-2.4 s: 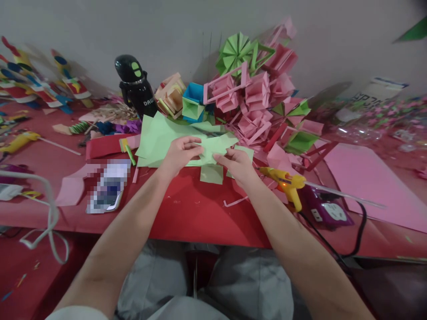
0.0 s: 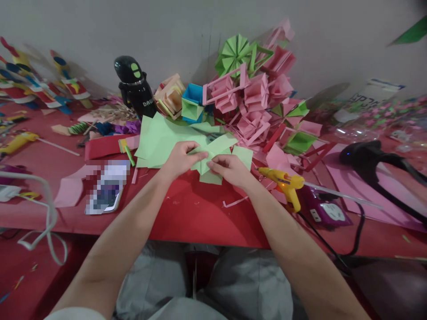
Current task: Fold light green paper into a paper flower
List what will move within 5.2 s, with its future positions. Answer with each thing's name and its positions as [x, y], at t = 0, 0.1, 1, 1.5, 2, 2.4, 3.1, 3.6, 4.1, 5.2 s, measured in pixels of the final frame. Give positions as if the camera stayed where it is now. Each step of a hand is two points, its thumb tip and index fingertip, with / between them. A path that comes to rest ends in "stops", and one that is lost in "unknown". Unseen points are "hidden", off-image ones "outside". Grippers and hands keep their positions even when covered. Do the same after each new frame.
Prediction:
light green folded paper: [204, 160] [206, 160] [210, 162] [212, 160] [211, 159] [210, 163] [209, 167] stops
left hand: [211, 155]/[202, 158] [210, 153]/[203, 154] [215, 158]/[207, 159] [211, 158]/[208, 152] [208, 157]/[210, 148] [211, 158]/[209, 157] [205, 168]/[205, 169] [210, 164]/[208, 166] [209, 163]/[209, 166] [205, 161]/[219, 160]
right hand: [206, 164]/[213, 171] [208, 160]/[213, 168] [212, 154]/[219, 162] [215, 154]/[213, 148] [215, 155]/[208, 152] [212, 156]/[208, 152] [217, 168]/[212, 166] [215, 163]/[214, 166] [216, 163]/[212, 163] [217, 159]/[214, 163]

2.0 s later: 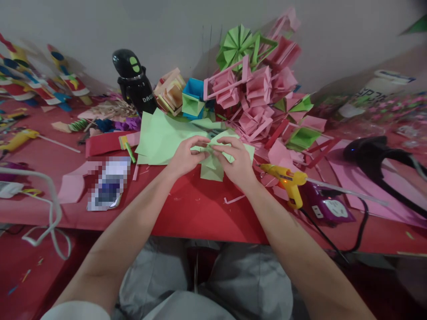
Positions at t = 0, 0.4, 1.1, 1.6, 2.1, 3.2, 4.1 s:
light green folded paper: [211, 156] [211, 159] [210, 164] stops
left hand: [209, 153]/[211, 144] [212, 154]/[210, 154] [206, 164]/[206, 166] [211, 161]/[209, 163] [210, 160]/[210, 163] [206, 158]/[220, 156] [204, 158]/[219, 157]
right hand: [216, 151]/[209, 149] [213, 153]/[209, 149] [218, 165]/[213, 163] [216, 159]/[215, 163] [217, 160]/[213, 160] [218, 156]/[215, 160] [218, 154]/[215, 159]

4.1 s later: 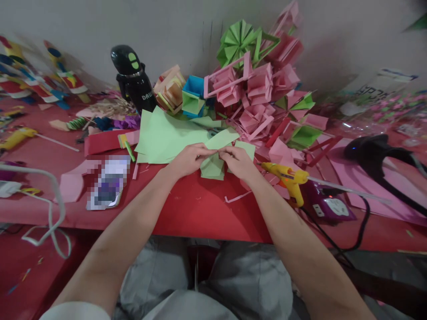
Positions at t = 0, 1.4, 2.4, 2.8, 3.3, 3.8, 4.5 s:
light green folded paper: [212, 164] [211, 163] [210, 165] [211, 162] [213, 158] [214, 152] [212, 150]
left hand: [205, 156]/[219, 156] [201, 163]/[207, 167] [205, 165]/[206, 165] [207, 161]/[206, 162] [211, 155]/[209, 159] [209, 151]/[210, 155] [206, 151]/[208, 156]
right hand: [219, 153]/[215, 158] [220, 166]/[214, 168] [212, 167]/[210, 165] [210, 162]/[213, 163] [211, 158]/[213, 159] [216, 148]/[216, 155] [215, 151]/[219, 158]

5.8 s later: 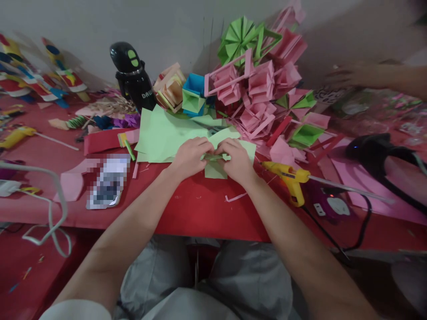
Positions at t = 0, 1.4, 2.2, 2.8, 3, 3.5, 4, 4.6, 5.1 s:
left hand: [203, 157]/[210, 157] [205, 161]/[203, 166] [204, 163]/[204, 162] [206, 165]/[210, 167] [205, 165]/[209, 168] [207, 162]/[209, 164] [208, 156]/[209, 159] [204, 148]/[202, 152] [205, 147]/[204, 151]
right hand: [221, 158]/[217, 158] [215, 165]/[216, 167] [215, 164]/[216, 164] [217, 164]/[214, 165] [215, 165]/[212, 167] [217, 158]/[215, 163] [221, 153]/[217, 159] [209, 152]/[217, 152] [212, 147]/[218, 162]

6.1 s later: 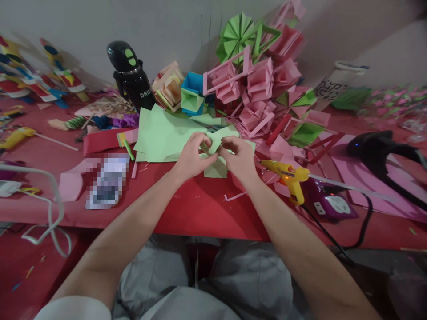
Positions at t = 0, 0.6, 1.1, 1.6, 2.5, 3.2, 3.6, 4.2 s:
left hand: [215, 155]/[208, 149] [216, 159]/[217, 137] [219, 160]/[219, 148] [215, 145]/[215, 154] [211, 140]/[211, 146] stops
right hand: [220, 149]/[222, 147] [219, 147]/[214, 149] [218, 152]/[217, 152] [219, 154]/[213, 161] [221, 151]/[217, 154] [218, 146]/[216, 147] [220, 144]/[220, 134] [217, 148]/[215, 141]

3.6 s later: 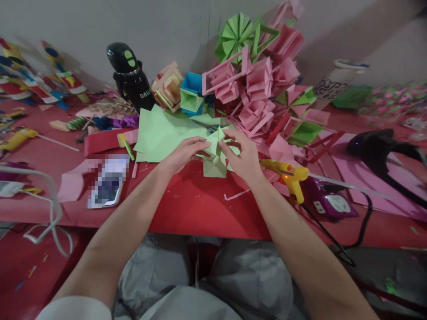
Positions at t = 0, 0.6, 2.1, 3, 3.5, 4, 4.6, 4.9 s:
light green folded paper: [216, 147] [214, 152] [215, 157] [212, 158] [211, 158] [211, 155] [207, 153] [208, 152]
left hand: [212, 143]/[209, 146] [210, 142]/[209, 146] [214, 150]/[209, 157] [210, 148]/[206, 153] [209, 147]/[204, 154] [207, 145]/[202, 152] [209, 145]/[204, 152] [211, 145]/[206, 151]
right hand: [219, 144]/[219, 134] [216, 148]/[214, 141] [217, 147]/[212, 150] [212, 151]/[211, 153] [214, 152]/[212, 154] [215, 145]/[214, 149] [209, 154]/[210, 156] [210, 152]/[211, 154]

